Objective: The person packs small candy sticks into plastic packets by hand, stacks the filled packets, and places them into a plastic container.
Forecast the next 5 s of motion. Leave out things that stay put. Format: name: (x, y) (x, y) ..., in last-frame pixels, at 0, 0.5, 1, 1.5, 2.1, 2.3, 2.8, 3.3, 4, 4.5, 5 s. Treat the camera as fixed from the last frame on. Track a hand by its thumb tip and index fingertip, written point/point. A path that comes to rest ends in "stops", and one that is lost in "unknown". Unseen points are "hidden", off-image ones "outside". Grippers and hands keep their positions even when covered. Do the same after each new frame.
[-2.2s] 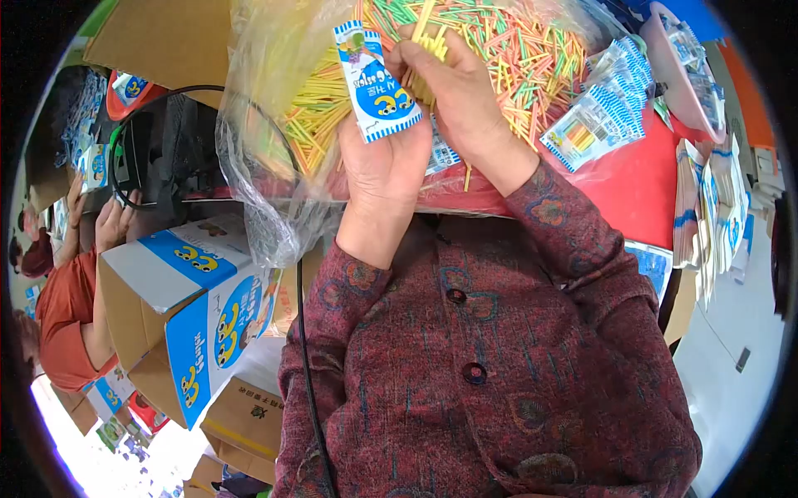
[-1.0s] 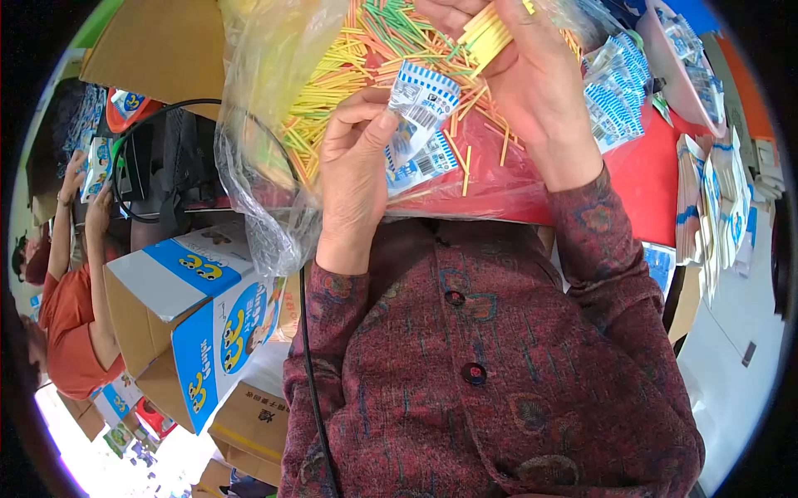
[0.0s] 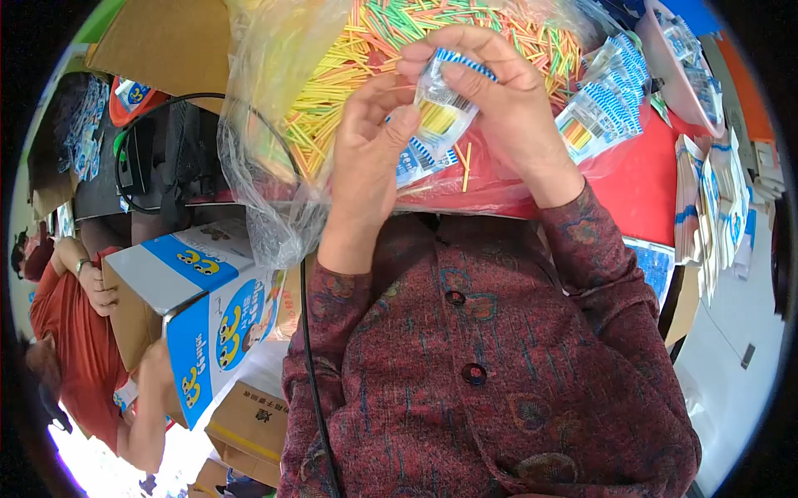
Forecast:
blue and white candy packet: (443, 106) (453, 124) (567, 144) stops
bunch of yellow candy sticks: (436, 117) (447, 131) (570, 149) stops
blue and white candy packet: (420, 161) (420, 161) (420, 161) (418, 144) (422, 151) (421, 141) (408, 116) (376, 110) (400, 128) (394, 122) (391, 123)
left hand: (417, 112)/(407, 99) (444, 131)/(440, 114) (421, 135)/(421, 128) (406, 145)/(392, 134) (407, 143)/(397, 136) (405, 143)/(395, 133) (393, 130)/(389, 125) (351, 112)/(348, 104) (385, 117)/(385, 118) (377, 129)/(373, 128) (373, 130)/(369, 130)
right hand: (438, 77)/(418, 38) (445, 112)/(442, 82) (580, 131)/(585, 99) (585, 136)/(595, 111) (439, 124)/(432, 93) (446, 119)/(442, 91) (430, 117)/(434, 110) (435, 131)/(448, 119) (403, 106)/(425, 112) (384, 34)/(411, 34) (379, 40)/(389, 33)

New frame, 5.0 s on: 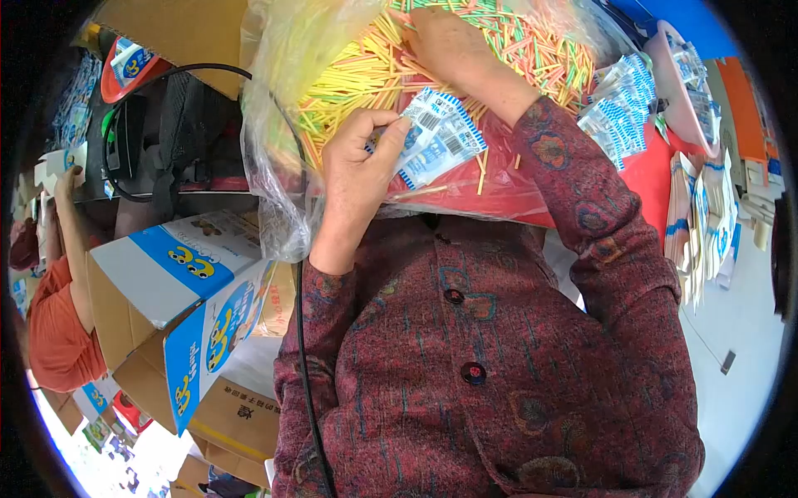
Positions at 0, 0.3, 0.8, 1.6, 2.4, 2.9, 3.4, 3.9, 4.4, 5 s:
blue and white candy packet: (421, 122) (422, 122) (421, 122) (406, 113) (430, 52) (412, 70) (398, 66) (466, 112) (466, 123) (469, 127)
bunch of multicolored candy sticks: hidden hidden hidden (471, 13) (518, 39) (496, 70) (507, 68) (574, 58) (549, 75) (530, 66)
left hand: (402, 127)/(395, 126) (402, 127)/(397, 126) (401, 127)/(397, 126) (387, 121)/(390, 121) (431, 54)/(459, 35) (400, 73)/(421, 47) (392, 61)/(418, 31) (438, 112)/(432, 103) (445, 119)/(437, 109) (453, 131)/(447, 116)
right hand: (412, 34)/(422, 28) (430, 15)/(438, 10) (421, 70)/(423, 47) (463, 30)/(465, 35) (479, 57)/(463, 73) (460, 60)/(446, 54) (474, 60)/(448, 51) (583, 30)/(540, 28) (557, 50)/(503, 54) (509, 56)/(459, 44)

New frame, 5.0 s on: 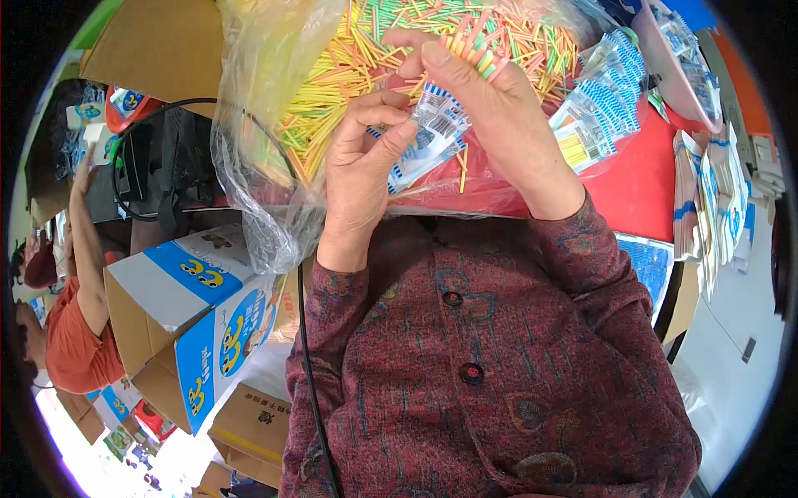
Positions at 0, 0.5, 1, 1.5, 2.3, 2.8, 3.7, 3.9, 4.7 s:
blue and white candy packet: (430, 127) (419, 126) (434, 133) (436, 112) (438, 117) (426, 115) (433, 116) (435, 122) (523, 148)
bunch of multicolored candy sticks: (468, 56) (461, 75) (462, 77) (441, 92) hidden hidden (434, 128) (435, 134) (514, 163)
left hand: (415, 133)/(405, 120) (400, 123)/(389, 113) (423, 130)/(422, 110) (431, 115)/(417, 89) (434, 124)/(415, 91) (433, 125)/(405, 88) (415, 117)/(411, 101) (413, 115)/(415, 99) (430, 134)/(432, 126)
right hand: (436, 52)/(399, 49) (438, 71)/(398, 87) (431, 83)/(404, 90) (464, 50)/(425, 39) (514, 27)/(441, 11) (436, 85)/(424, 55) (444, 120)/(437, 86) (445, 111)/(440, 73) (526, 146)/(534, 108)

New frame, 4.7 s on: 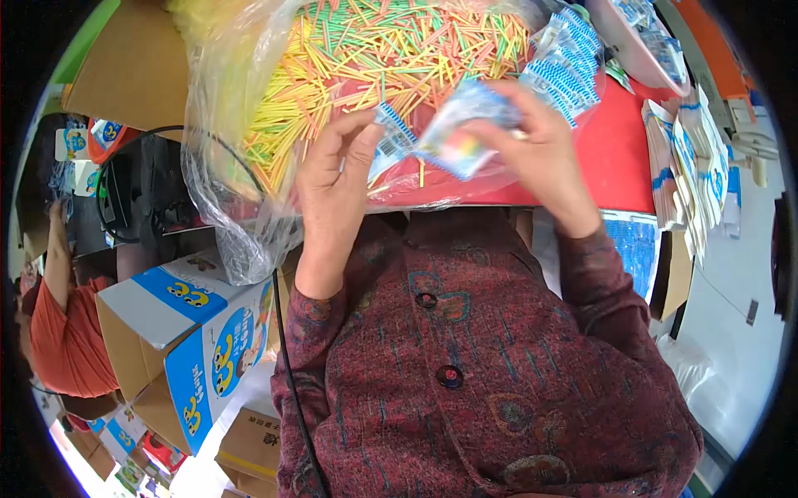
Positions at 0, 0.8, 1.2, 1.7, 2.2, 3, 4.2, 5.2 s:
blue and white candy packet: (465, 129) (490, 105) stops
bunch of multicolored candy sticks: (459, 146) (499, 131) (516, 126) stops
blue and white candy packet: (387, 141) (369, 136) (355, 130) (333, 141) (342, 150) (344, 144) (314, 111) (335, 119)
bunch of yellow candy sticks: hidden hidden hidden hidden hidden hidden (354, 55) (369, 43)
left hand: (372, 130)/(375, 123) (354, 143)/(338, 130) (343, 146)/(340, 143) (321, 144)/(322, 145) (333, 161)/(329, 154) (331, 161)/(325, 159) (300, 127)/(297, 123) (321, 132)/(312, 132)
right hand: (470, 127)/(473, 90) (457, 110)/(454, 78) (371, 129)/(376, 122) (319, 113)/(339, 114) (276, 116)/(290, 101) (314, 81)/(309, 69) (341, 60)/(333, 60) (356, 27)/(325, 34)

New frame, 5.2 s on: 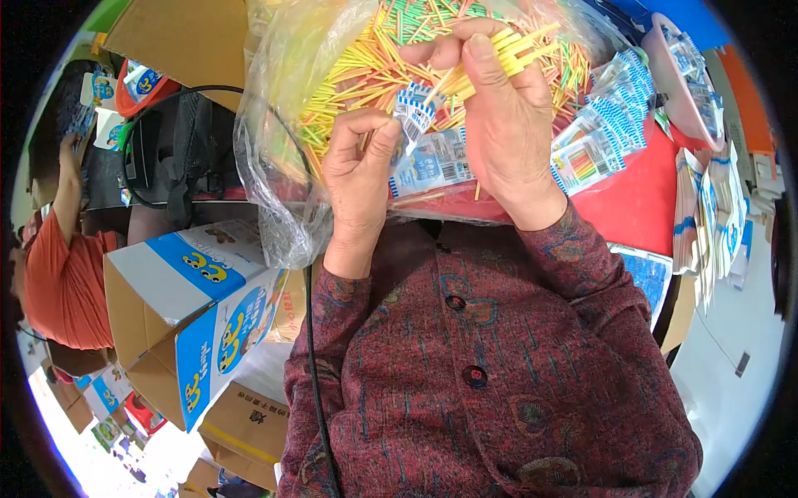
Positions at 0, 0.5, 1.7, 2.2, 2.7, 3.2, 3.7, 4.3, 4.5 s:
blue and white candy packet: (413, 118) (415, 126) (403, 111) (428, 121) (423, 123) (384, 107) (362, 115) (398, 122) (407, 124)
bunch of yellow candy sticks: (494, 61) (472, 66) (523, 67) (476, 59) (459, 61) hidden hidden (396, 133) (403, 135)
left hand: (395, 128)/(386, 127) (400, 131)/(391, 129) (388, 122)/(382, 121) (403, 128)/(405, 125) (405, 127)/(406, 129) (364, 114)/(364, 112) (348, 119)/(352, 105) (383, 121)/(378, 102) (397, 125)/(398, 107)
right hand: (484, 40)/(448, 36) (449, 52)/(417, 60) (490, 56)/(466, 65) (474, 29)/(429, 50) (444, 69)/(402, 81) (467, 48)/(454, 51) (424, 92)/(423, 88) (439, 67)/(442, 58) (460, 45)/(456, 44)

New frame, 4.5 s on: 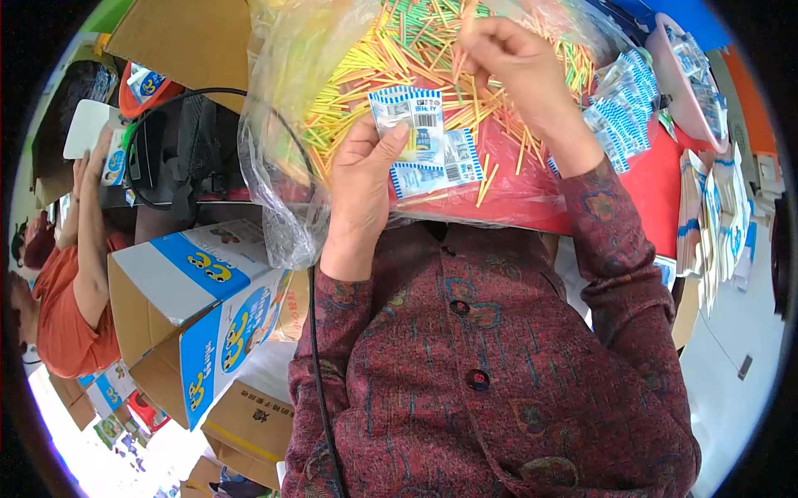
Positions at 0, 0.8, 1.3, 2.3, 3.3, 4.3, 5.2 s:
blue and white candy packet: (410, 126) (429, 136) (427, 137) (427, 128) (415, 131) (449, 160) (455, 157)
bunch of yellow candy sticks: (407, 137) (424, 148) (425, 150) hidden hidden hidden hidden
single orange candy stick: (465, 37) (444, 75) (440, 71) hidden hidden hidden hidden
left hand: (400, 128)/(401, 109) (400, 121)/(418, 111) (401, 117)/(423, 109) (399, 124)/(421, 115) (403, 189)/(386, 160) (427, 207)/(412, 199) (425, 192)/(412, 185)
right hand: (463, 46)/(460, 46) (444, 82)/(440, 84) (434, 97)/(433, 98) (446, 107)/(436, 95) (434, 145)/(421, 129) (465, 168)/(453, 135) (449, 152)/(437, 139)

